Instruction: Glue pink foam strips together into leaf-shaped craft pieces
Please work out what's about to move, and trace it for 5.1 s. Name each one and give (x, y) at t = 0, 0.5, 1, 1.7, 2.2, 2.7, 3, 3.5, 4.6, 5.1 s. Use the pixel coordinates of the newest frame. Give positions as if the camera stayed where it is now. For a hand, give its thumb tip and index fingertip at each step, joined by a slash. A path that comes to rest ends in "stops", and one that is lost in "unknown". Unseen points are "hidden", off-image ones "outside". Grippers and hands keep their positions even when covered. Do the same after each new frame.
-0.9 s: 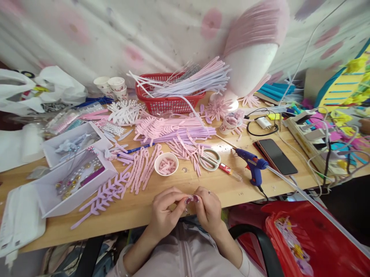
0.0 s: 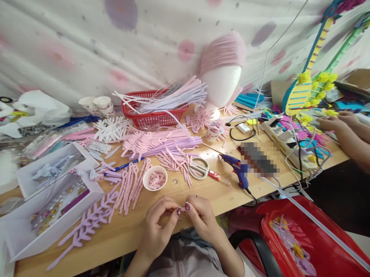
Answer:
short pink fuzzy strip: (183, 209) (180, 209) (183, 205) (179, 206) (181, 209) (182, 210) (182, 210) (184, 204) (170, 196) hidden
left hand: (178, 210)/(181, 214) (177, 208)/(177, 215) (180, 208)/(180, 219) (179, 209)/(179, 206) (178, 209)/(180, 212) (181, 210)/(180, 214) (180, 210)/(181, 213) (179, 208)/(182, 210) (159, 202)/(164, 204) (152, 202)/(159, 195)
right hand: (185, 204)/(192, 220) (182, 208)/(185, 226) (185, 201)/(186, 219) (184, 198)/(183, 208) (182, 199)/(183, 209) (182, 201)/(185, 212) (183, 201)/(186, 211) (186, 196)/(187, 206) (194, 192)/(194, 199) (194, 182)/(192, 184)

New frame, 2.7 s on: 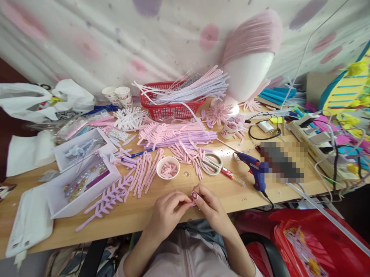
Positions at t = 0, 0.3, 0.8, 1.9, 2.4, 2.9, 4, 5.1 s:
short pink fuzzy strip: (193, 202) (193, 202) (195, 197) (182, 187) hidden hidden hidden hidden
short pink fuzzy strip: hidden hidden hidden hidden (199, 174) (201, 186) (201, 191) (200, 201)
left hand: (191, 201)/(190, 205) (191, 202)/(191, 205) (190, 200)/(193, 202) (171, 191)/(176, 193) (165, 189)/(172, 184) (202, 197)/(202, 175) (198, 197)/(199, 182) (194, 198)/(195, 202)
right hand: (193, 193)/(196, 204) (194, 193)/(196, 203) (198, 189)/(198, 199) (205, 186)/(205, 193) (205, 177)/(203, 179) (203, 189)/(202, 196) (202, 186)/(200, 195) (202, 202)/(195, 208)

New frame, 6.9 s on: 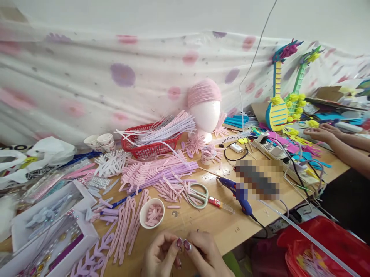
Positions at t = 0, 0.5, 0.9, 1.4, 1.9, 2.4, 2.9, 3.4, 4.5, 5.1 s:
short pink fuzzy strip: (183, 245) (189, 243) (190, 239) (149, 211) hidden hidden hidden hidden hidden hidden
short pink fuzzy strip: hidden hidden hidden (192, 222) (190, 236) (192, 234) (192, 236) (190, 233) (191, 241) (191, 238)
right hand: (185, 243)/(191, 262) (193, 236)/(191, 255) (193, 230)/(190, 249) (204, 206)/(193, 205) (207, 196)/(184, 203) (201, 199)/(180, 207) (200, 198)/(177, 210) (190, 226)/(192, 236) (195, 237)/(192, 253) (192, 229)/(199, 255)

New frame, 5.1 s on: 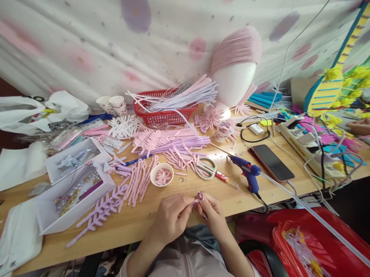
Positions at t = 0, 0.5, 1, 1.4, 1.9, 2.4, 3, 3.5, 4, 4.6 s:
short pink fuzzy strip: (197, 201) (194, 197) (195, 200) (196, 200) (189, 202) (191, 197) (157, 183) hidden hidden hidden
short pink fuzzy strip: (182, 174) (182, 174) (182, 174) (182, 174) (182, 174) (182, 174) (182, 174) (182, 174) (194, 191) (195, 192)
left hand: (190, 203)/(196, 207) (191, 200)/(194, 208) (191, 199)/(193, 208) (192, 201)/(193, 209) (190, 200)/(187, 210) (187, 201)/(187, 211) (152, 186)/(151, 195) (169, 203)/(168, 210) (197, 203)/(194, 180) (195, 199)/(194, 190)
right hand: (199, 194)/(201, 215) (197, 191)/(200, 212) (198, 195)/(198, 208) (200, 194)/(201, 207) (192, 199)/(194, 210) (197, 190)/(195, 201) (202, 177)/(203, 185) (188, 175)/(187, 180) (195, 193)/(195, 198) (197, 189)/(197, 197)

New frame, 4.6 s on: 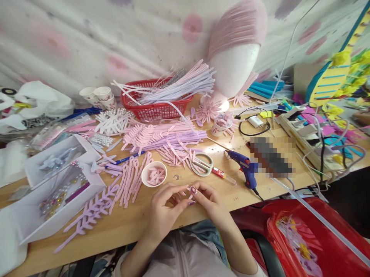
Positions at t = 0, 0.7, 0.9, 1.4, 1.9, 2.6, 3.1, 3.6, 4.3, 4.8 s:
short pink fuzzy strip: (190, 192) (191, 200) (190, 201) (189, 201) (190, 198) (189, 198) (178, 192) (150, 175) hidden hidden
short pink fuzzy strip: hidden hidden hidden hidden hidden hidden hidden hidden (187, 165) (188, 191)
left hand: (189, 198)/(189, 189) (188, 199)/(188, 202) (188, 198)/(188, 202) (186, 199)/(188, 200) (185, 197)/(185, 201) (188, 194)/(186, 202) (169, 193)/(171, 195) (147, 179)/(147, 182) (164, 201)/(166, 204) (192, 202)/(188, 179)
right hand: (192, 188)/(192, 197) (195, 196)/(191, 206) (194, 197)/(192, 208) (193, 194)/(192, 210) (194, 194)/(194, 211) (191, 200)/(193, 217) (199, 189)/(199, 205) (200, 174)/(202, 190) (191, 166)/(189, 172) (187, 184)/(189, 191)

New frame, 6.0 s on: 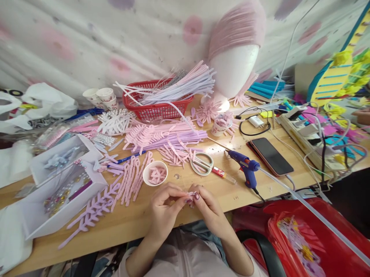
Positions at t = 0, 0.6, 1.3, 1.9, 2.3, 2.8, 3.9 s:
short pink fuzzy strip: (191, 196) (191, 199) (189, 195) (186, 195) (156, 179) hidden hidden
short pink fuzzy strip: hidden hidden hidden hidden hidden (195, 151) (198, 189)
left hand: (189, 196)/(188, 198) (189, 194)/(187, 202) (186, 191)/(185, 200) (180, 199)/(181, 207) (156, 186)/(156, 192) (145, 187)/(145, 187) (162, 174)/(165, 178)
right hand: (195, 193)/(192, 207) (194, 197)/(193, 214) (192, 193)/(194, 210) (190, 188)/(187, 204) (204, 159)/(203, 168) (199, 153)/(198, 157) (199, 181)/(200, 177)

